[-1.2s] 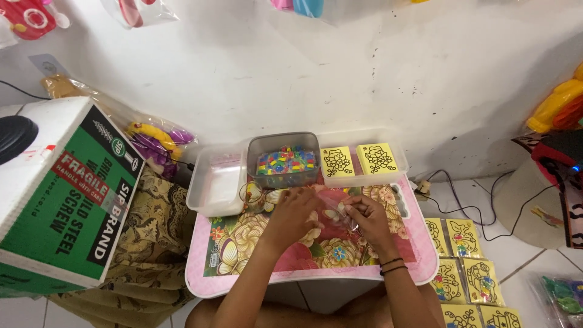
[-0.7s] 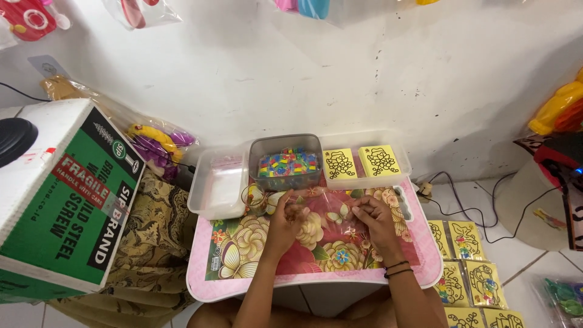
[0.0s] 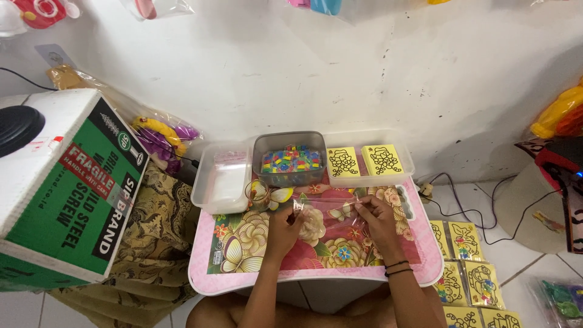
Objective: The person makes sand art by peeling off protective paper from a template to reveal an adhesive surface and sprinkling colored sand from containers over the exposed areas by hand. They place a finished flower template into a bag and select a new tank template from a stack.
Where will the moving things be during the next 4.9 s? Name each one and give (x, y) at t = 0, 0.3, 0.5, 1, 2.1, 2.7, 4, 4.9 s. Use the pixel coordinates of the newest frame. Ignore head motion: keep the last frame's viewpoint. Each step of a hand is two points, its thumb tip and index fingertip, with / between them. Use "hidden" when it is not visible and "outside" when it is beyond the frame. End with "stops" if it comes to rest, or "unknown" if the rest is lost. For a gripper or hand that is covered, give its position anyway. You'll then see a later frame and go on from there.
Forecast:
right hand: (356, 205)/(355, 206) (360, 203)/(357, 208) (360, 203)/(353, 214) (355, 209)/(338, 216) (356, 208)/(339, 209) (361, 209)/(355, 225) (374, 197)/(357, 199) (391, 180)/(378, 180)

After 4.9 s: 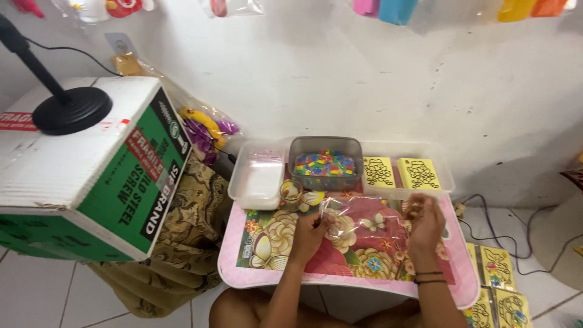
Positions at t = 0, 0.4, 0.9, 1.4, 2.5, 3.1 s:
clear plastic bag: (362, 219) (354, 217) (341, 211) (345, 208) (346, 214) (357, 214)
yellow flower template card: (379, 171) (379, 171) (379, 171) (380, 165) (399, 202) (394, 214)
left hand: (332, 218)/(336, 225) (332, 215)/(335, 225) (323, 211)/(329, 213) (324, 210)/(330, 216) (325, 212)/(329, 221) (330, 213)/(333, 225)
right hand: (430, 199)/(415, 196) (399, 151)/(401, 142) (385, 180)/(401, 179) (384, 176)/(395, 174) (415, 204)/(424, 192) (411, 212)/(419, 197)

